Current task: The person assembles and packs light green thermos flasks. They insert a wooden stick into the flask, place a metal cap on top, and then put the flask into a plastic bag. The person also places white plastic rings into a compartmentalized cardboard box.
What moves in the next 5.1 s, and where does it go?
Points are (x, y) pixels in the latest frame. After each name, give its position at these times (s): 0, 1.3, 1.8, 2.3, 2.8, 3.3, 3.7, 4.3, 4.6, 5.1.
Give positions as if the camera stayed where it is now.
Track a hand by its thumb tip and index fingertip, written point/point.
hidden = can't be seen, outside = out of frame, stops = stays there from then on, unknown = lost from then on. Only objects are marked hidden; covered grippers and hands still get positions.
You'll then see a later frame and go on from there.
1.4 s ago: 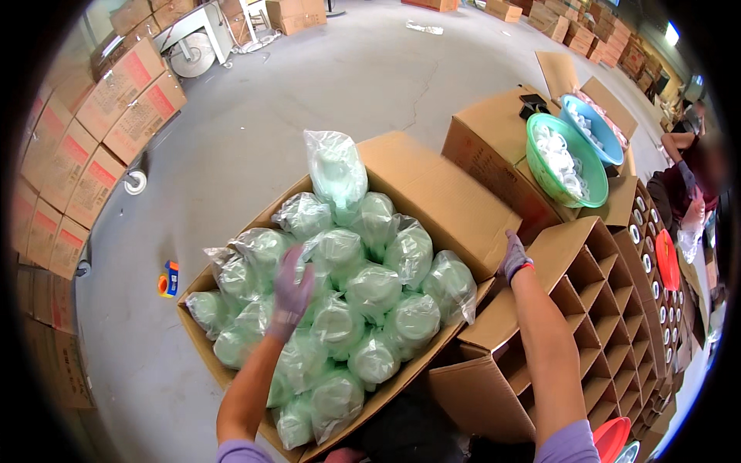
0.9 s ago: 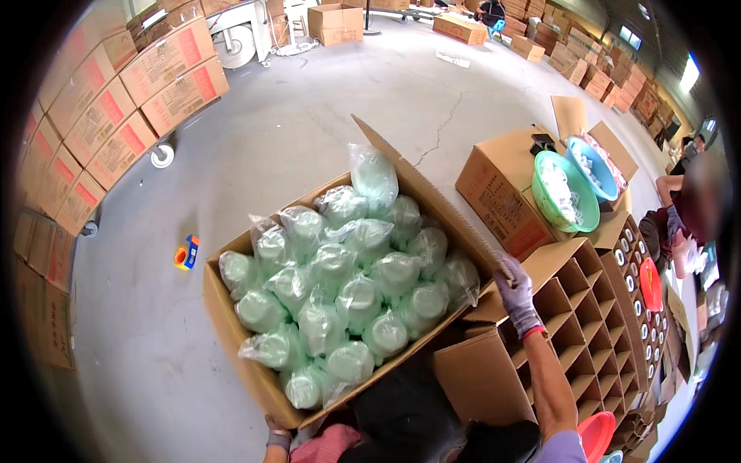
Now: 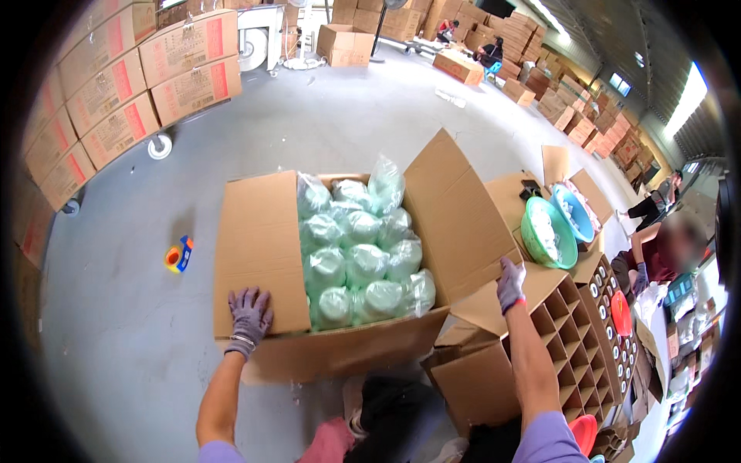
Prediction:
cardboard carton of bagged green flasks: (353, 260) (311, 205) (298, 207) (305, 193) (307, 190) (296, 183) (283, 206) (295, 196) (299, 175) (315, 188)
blue and orange tape dispenser: (178, 255) (178, 255) (178, 255) (178, 255) (178, 255) (178, 255) (172, 258) (201, 157) (286, 155) (339, 167)
left hand: (272, 315)/(265, 293) (217, 243)/(218, 213) (301, 253)/(297, 223) (292, 209)/(271, 194) (299, 209)/(276, 193) (296, 210)/(282, 195) (176, 265)/(167, 266) (183, 154)/(194, 158) (273, 150)/(263, 165) (326, 169)/(319, 174)
right hand: (502, 259)/(506, 254) (380, 245)/(389, 228) (390, 259)/(394, 270) (395, 159)/(402, 171) (400, 148)/(400, 154) (325, 195)/(327, 175) (326, 192)/(331, 176) (325, 200)/(329, 184) (314, 173)/(321, 175) (401, 195)/(395, 196)

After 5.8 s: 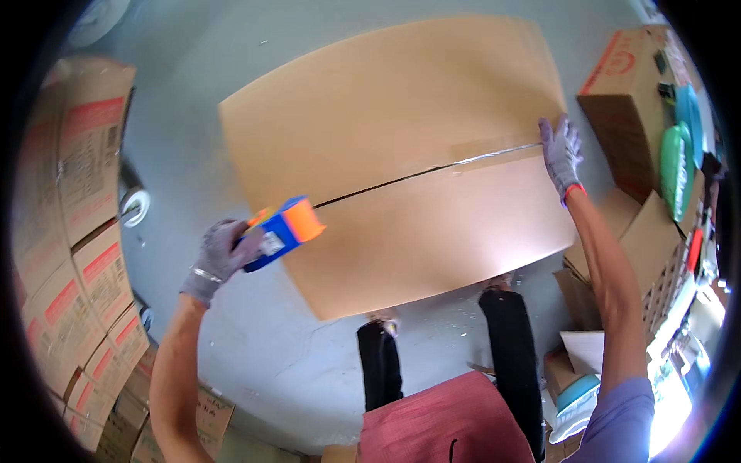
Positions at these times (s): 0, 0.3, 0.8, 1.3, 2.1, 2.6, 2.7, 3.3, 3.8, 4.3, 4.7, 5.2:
cardboard carton of bagged green flasks: (405, 171) (391, 178) (403, 172) (411, 157) (451, 181) hidden hidden hidden hidden hidden hidden hidden
blue and orange tape dispenser: (278, 231) (220, 241) (269, 270) (288, 283) stops
left hand: (259, 235)/(250, 236) (216, 237)/(211, 247) (277, 273)/(276, 279) (263, 219)/(284, 211) (276, 234)/(300, 231) (134, 363)/(135, 328) (100, 332)/(92, 292) (32, 236)/(31, 196) (40, 225)/(54, 205) (493, 398)/(501, 362) (447, 446)/(436, 428) (526, 428)/(506, 421)
right hand: (540, 123)/(561, 117) (515, 129)/(548, 119) (552, 123)/(576, 110) (559, 115)/(562, 124) (592, 116)/(581, 115) unknown

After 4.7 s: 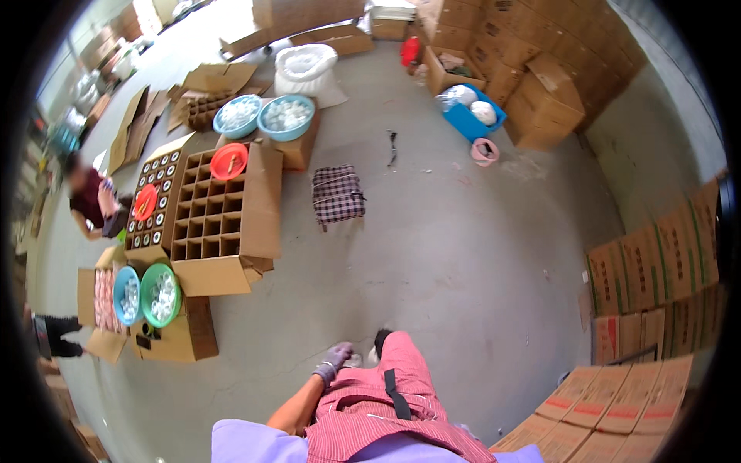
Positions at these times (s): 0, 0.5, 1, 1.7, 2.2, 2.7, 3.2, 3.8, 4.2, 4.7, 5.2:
cardboard box with empty dividers: (222, 214) (222, 214) (222, 214) (234, 220) (239, 227) (236, 213) (250, 192) (257, 172) (237, 200) (212, 211) (233, 191)
red plastic bowl with tools: (229, 161) (229, 161) (229, 161) (235, 163) (241, 108) stops
left hand: (348, 344)/(352, 347) (307, 322)/(317, 327) (280, 259)/(283, 262) (264, 223)/(256, 227) (274, 231)/(265, 238) (263, 223)/(259, 228) (219, 194)/(220, 198) (212, 187)/(210, 190) (193, 214)/(196, 215) (241, 224)/(226, 218) (247, 228)/(225, 215)
right hand: (447, 421)/(443, 427) (466, 279)/(464, 282) (397, 226)/(399, 231) (260, 169)/(266, 170) (265, 119)/(264, 121) (272, 137)/(276, 138) (285, 135)/(281, 149) (271, 173)/(272, 179) (226, 183)/(238, 175) (237, 196)/(245, 201) (259, 171)/(259, 168)

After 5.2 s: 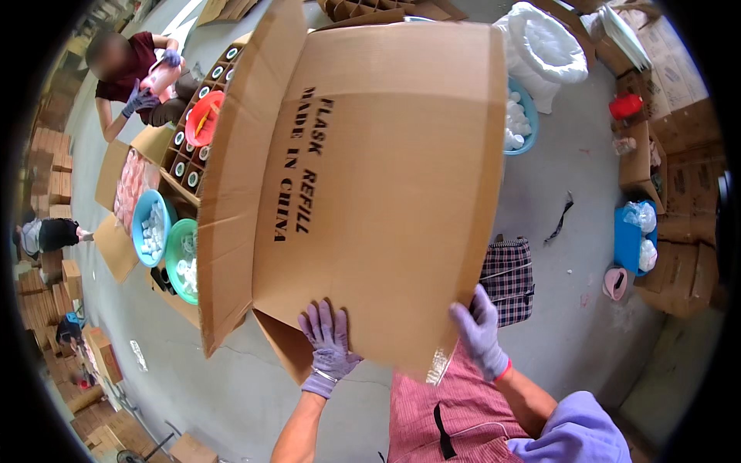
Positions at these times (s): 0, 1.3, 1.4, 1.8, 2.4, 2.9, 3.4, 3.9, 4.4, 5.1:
cardboard box with empty dividers: (359, 191) (328, 187) (324, 189) (357, 144) (383, 154) (377, 170) (329, 101) outside outside outside
white foam sheet: hidden (406, 199) (445, 213) (569, 168) (472, 34) (405, 32) outside hidden hidden (642, 48)
left hand: (368, 344)/(340, 308) (295, 302)/(292, 291) (297, 302)/(292, 287) (350, 190)/(338, 166) (386, 252)/(374, 252) (367, 311)/(378, 303) (293, 404)/(298, 395) outside (633, 68)/(630, 95) (610, 61)/(602, 53)
right hand: (451, 306)/(450, 284) (375, 243)/(395, 208) (451, 242)/(463, 222) (642, 263)/(658, 237) (527, 119)/(511, 116) (473, 64)/(477, 67) (513, 12)/(511, 13) unknown

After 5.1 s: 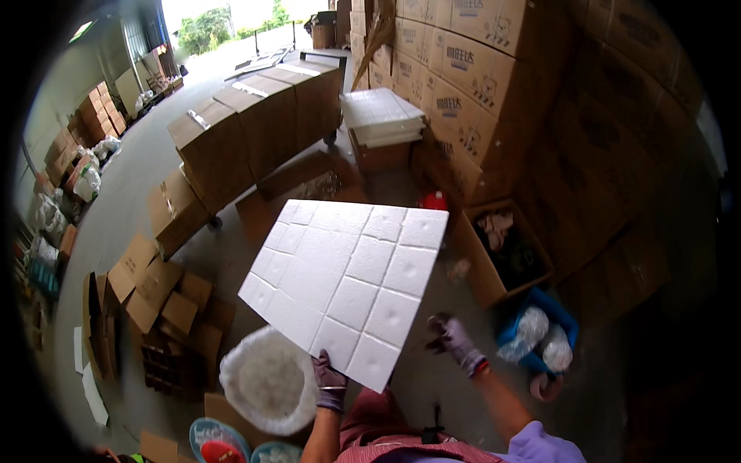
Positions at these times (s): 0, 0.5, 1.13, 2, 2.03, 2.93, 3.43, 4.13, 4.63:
white foam sheet: (344, 281) (388, 104) (370, 73) (368, 107) (368, 107) hidden hidden hidden hidden
left hand: (326, 355)/(316, 342) (339, 216)/(334, 220) (362, 276)/(360, 280) (417, 313)/(414, 319) (423, 324)/(421, 330) outside outside outside outside
right hand: (433, 320)/(430, 325) (423, 182)/(426, 189) (392, 124)/(388, 128) (383, 246)/(379, 247) (380, 253)/(376, 254) (306, 426)/(311, 425) outside outside outside

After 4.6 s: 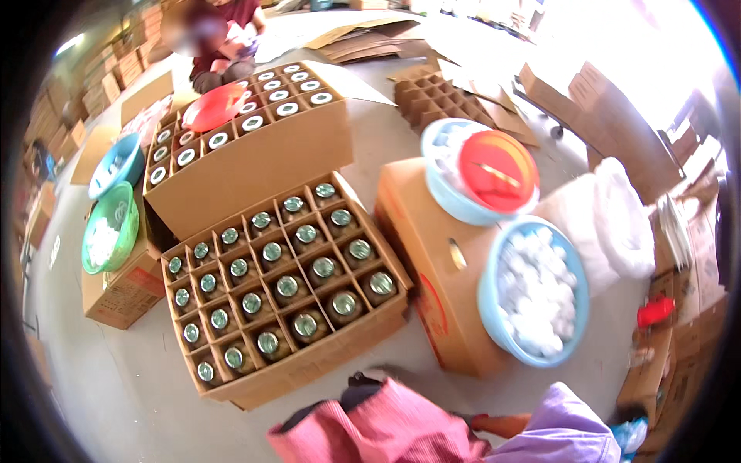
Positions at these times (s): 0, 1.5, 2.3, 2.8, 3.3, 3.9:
red plastic bowl with tools: (498, 170) (354, 218) (310, 94) (300, 98) stops
bunch of white plastic rings: hidden hidden hidden (476, 174) (458, 145) (275, 254)
left hand: (290, 422)/(283, 414) (317, 263)/(319, 260) (292, 113)/(302, 115) (381, 219)/(383, 219) (358, 216)/(362, 212) (249, 272)/(249, 270)
right hand: (432, 397)/(431, 400) (411, 212)/(412, 222) (470, 194)/(479, 152) (468, 182)/(463, 162) (463, 145)/(465, 127) (284, 249)/(281, 228)

